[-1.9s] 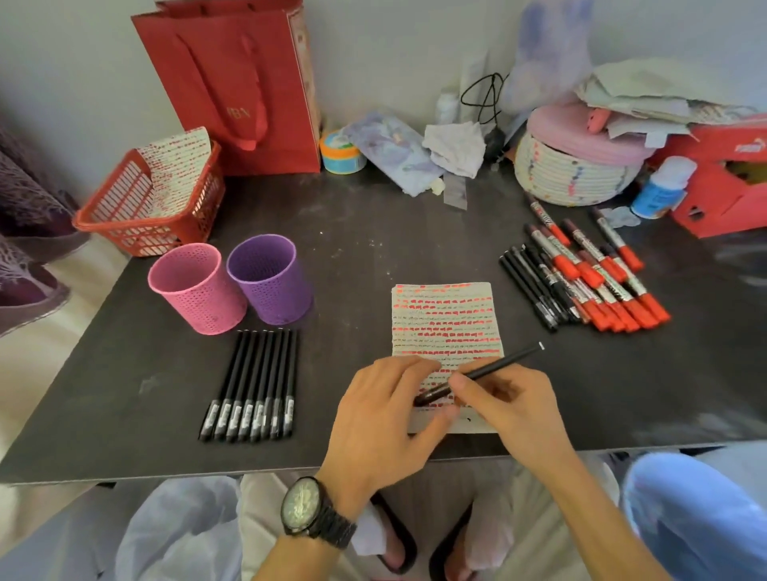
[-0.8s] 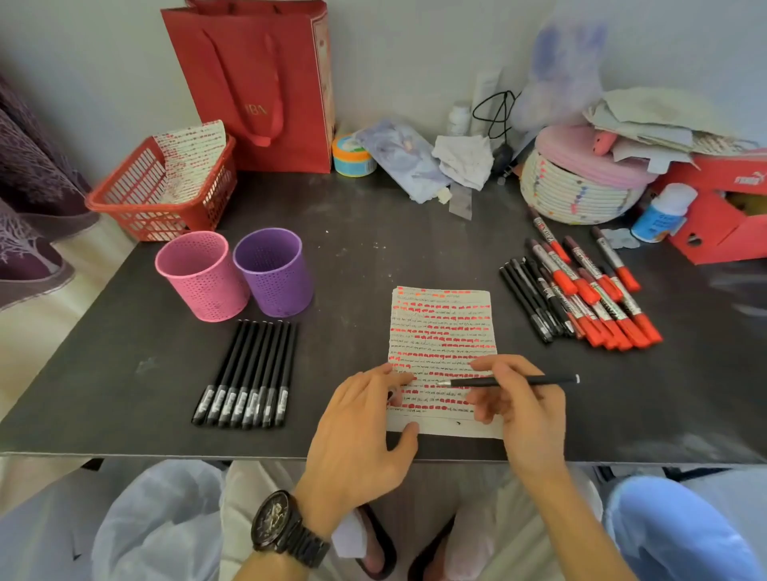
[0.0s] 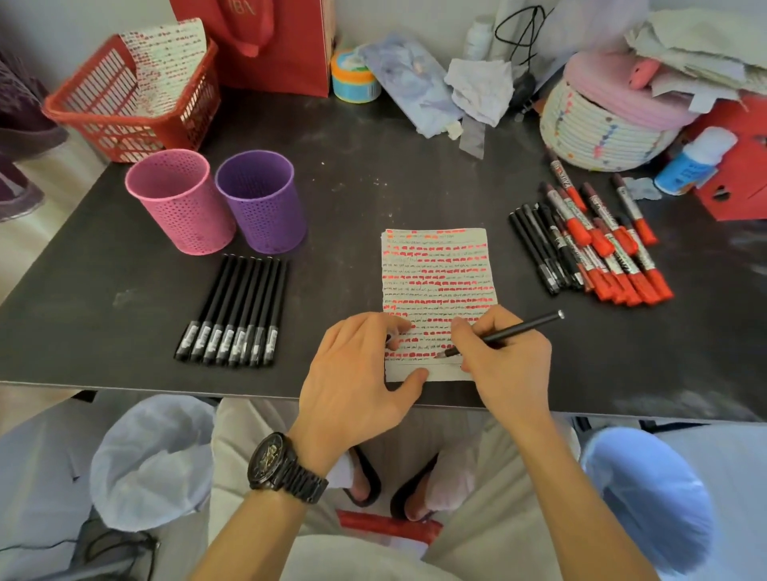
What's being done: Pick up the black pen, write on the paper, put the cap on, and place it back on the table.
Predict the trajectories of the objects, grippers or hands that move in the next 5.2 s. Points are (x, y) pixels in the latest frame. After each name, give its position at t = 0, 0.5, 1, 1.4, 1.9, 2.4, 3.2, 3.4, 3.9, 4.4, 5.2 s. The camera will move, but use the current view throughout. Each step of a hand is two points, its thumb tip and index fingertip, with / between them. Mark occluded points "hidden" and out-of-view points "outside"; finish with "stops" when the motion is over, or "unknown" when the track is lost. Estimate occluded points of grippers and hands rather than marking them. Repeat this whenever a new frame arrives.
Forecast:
black gel pen: (501, 334) (494, 335) (497, 333) (497, 333) (516, 324) (497, 317) (465, 325) (461, 327) (458, 328) (216, 267) (202, 301)
left hand: (421, 372)/(401, 328) (421, 370)/(398, 333) (421, 371)/(401, 331) (422, 373)/(403, 332) (389, 310)/(403, 309) (401, 318)/(402, 304) (406, 322)/(412, 307) (411, 325)/(416, 310) (413, 329)/(415, 305) (192, 313)/(188, 295) (166, 314)/(178, 315)
right hand: (457, 321)/(467, 344) (452, 321)/(463, 346) (455, 322)/(468, 349) (458, 324)/(468, 350) (499, 291)/(477, 315) (498, 298)/(487, 311) (464, 315)/(458, 315) (451, 317)/(449, 317) (451, 323)/(446, 311) (435, 342)/(436, 321) (423, 339)/(433, 319)

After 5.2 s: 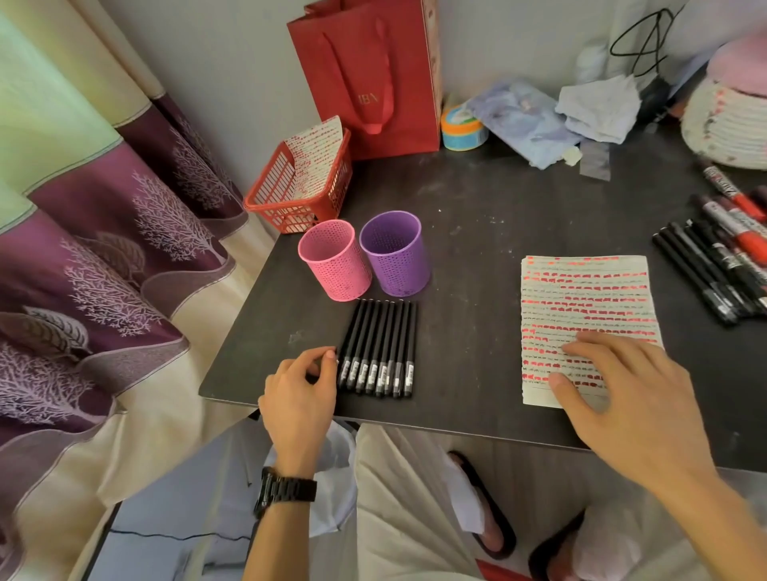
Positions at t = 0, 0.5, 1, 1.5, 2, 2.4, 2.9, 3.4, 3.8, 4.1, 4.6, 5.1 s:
black gel pen: (692, 279) (692, 279) (692, 279) (692, 279) (680, 275) (690, 292) (619, 361) (606, 373) (601, 369) (608, 369) (690, 360) (656, 352)
left hand: (327, 351)/(334, 352) (381, 357)/(384, 342) (536, 356)/(534, 333) (534, 352)/(539, 323) (535, 351)/(540, 322) (534, 352)/(541, 325) (568, 379)/(564, 351) (558, 376)/(557, 361) (567, 377)/(525, 399) (580, 386)/(520, 398) (580, 400)/(545, 333) (568, 383)/(534, 326)
right hand: (560, 376)/(568, 354) (564, 375)/(566, 356) (575, 370)/(565, 354) (646, 324)/(636, 307) (693, 305)/(706, 301) (641, 322)/(645, 309) (581, 364)/(574, 363) (576, 373)/(572, 355) (578, 368)/(572, 360) (592, 358)/(589, 360) (660, 337)/(649, 333) (595, 328)/(600, 346)

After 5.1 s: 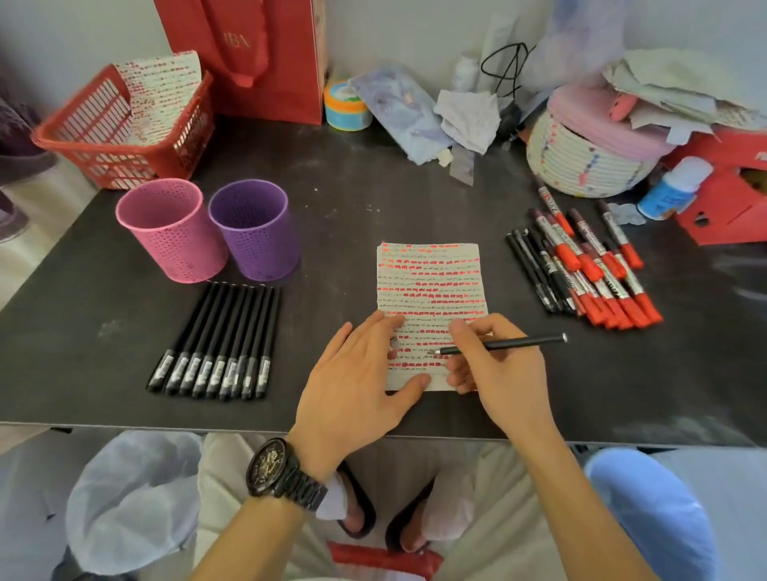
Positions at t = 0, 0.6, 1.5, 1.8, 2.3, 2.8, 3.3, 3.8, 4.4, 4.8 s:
black gel pen: (497, 345) (494, 346) (490, 348) (491, 349) (495, 346) (534, 342) (495, 329) (456, 342) (429, 340) (437, 331)
left hand: (426, 375)/(400, 318) (426, 372)/(399, 318) (427, 370)/(398, 318) (427, 370)/(398, 316) (426, 372)/(399, 316) (355, 321)/(374, 332) (393, 339)/(392, 331) (403, 347)/(405, 332) (405, 350)/(404, 323) (392, 338)/(396, 322)
right hand: (451, 321)/(454, 339) (445, 329)/(459, 355) (447, 336)/(458, 359) (449, 337)/(459, 358) (450, 328)/(459, 350) (497, 307)/(484, 332) (491, 313)/(482, 323) (456, 340)/(453, 330) (479, 319)/(458, 327) (469, 328)/(474, 301)

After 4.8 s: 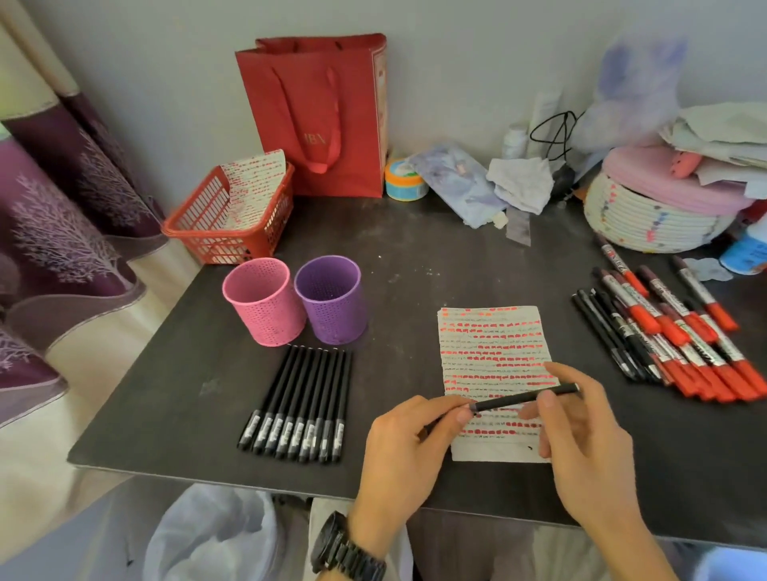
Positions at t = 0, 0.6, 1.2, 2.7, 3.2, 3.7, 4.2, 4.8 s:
black gel pen: (509, 401) (210, 395) (254, 399) stops
black gel pen: hidden hidden hidden hidden (613, 322) (608, 290) (568, 398) (531, 419)
left hand: (464, 408)/(466, 390) (186, 428)/(188, 419) (227, 410)/(239, 403) (467, 405)/(472, 376) (467, 401)/(473, 372) (466, 401)/(473, 373) (477, 397)/(478, 378) (497, 422)/(474, 434)
right hand: (543, 399)/(545, 370) (491, 421)/(520, 388) (491, 427)/(511, 395) (642, 334)/(639, 322) (598, 344)/(618, 336) (609, 310)/(608, 328) (538, 396)/(532, 381) (513, 417)/(499, 416)

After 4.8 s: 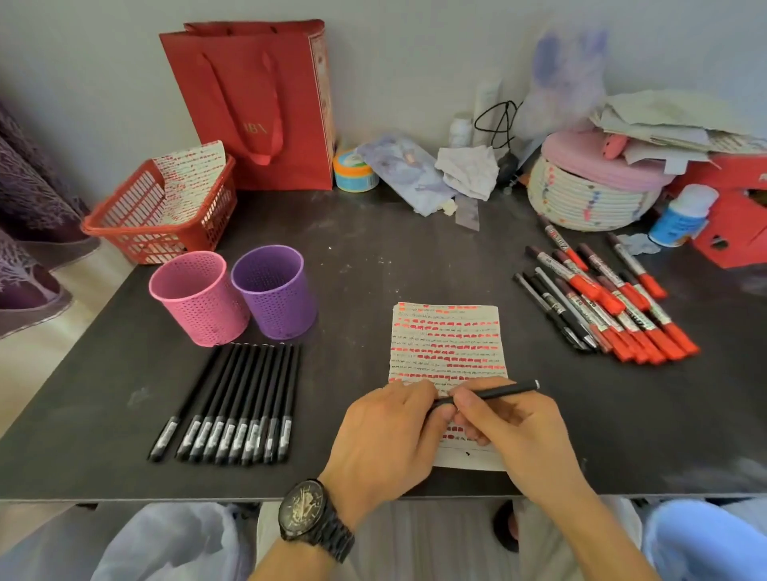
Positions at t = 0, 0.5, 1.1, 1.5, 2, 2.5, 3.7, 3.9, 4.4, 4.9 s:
black gel pen: (479, 394) (526, 378) (515, 395) (508, 403) (505, 405) (507, 404) (509, 388) (510, 390) (508, 390) (464, 405)
left hand: (446, 401)/(426, 416) (442, 417)/(421, 408) (440, 449)/(425, 388) (447, 443)/(427, 387) (447, 447)/(421, 405) (449, 444)/(416, 411) (408, 389)/(402, 364) (411, 390)/(404, 379) (415, 396)/(417, 380) (432, 418)/(433, 393)
right hand: (461, 393)/(448, 393) (514, 367)/(501, 374) (466, 368)/(465, 395) (460, 391)/(473, 424) (457, 391)/(470, 422) (458, 393)/(473, 424) (494, 369)/(489, 381) (497, 367)/(491, 378) (495, 373)/(490, 381) (444, 400)/(442, 394)

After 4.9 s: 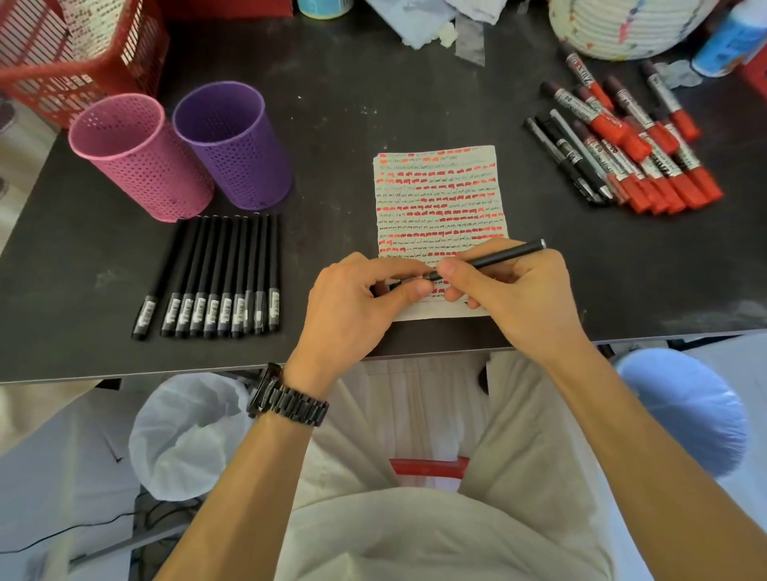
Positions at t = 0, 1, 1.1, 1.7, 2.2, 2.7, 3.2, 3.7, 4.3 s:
black gel pen: (159, 278) (159, 278) (159, 278) (170, 257) (157, 280) stops
black gel pen: (465, 266) (121, 278) (138, 276) (165, 268) (156, 282) stops
black gel pen: hidden hidden hidden hidden (574, 147) (574, 147) (574, 147) (589, 154) (598, 142)
left hand: (430, 281)/(431, 254) (67, 303)/(86, 308) (86, 296)/(101, 304) (172, 280)/(177, 264) (406, 267)/(409, 239) stops
right hand: (443, 259)/(442, 253) (455, 251)/(466, 241) (457, 254)/(467, 241) (448, 267)/(453, 249) (455, 272)/(452, 252) (533, 199)/(539, 175) (554, 175)/(556, 174) (585, 173)/(583, 165) (577, 147)/(578, 160)

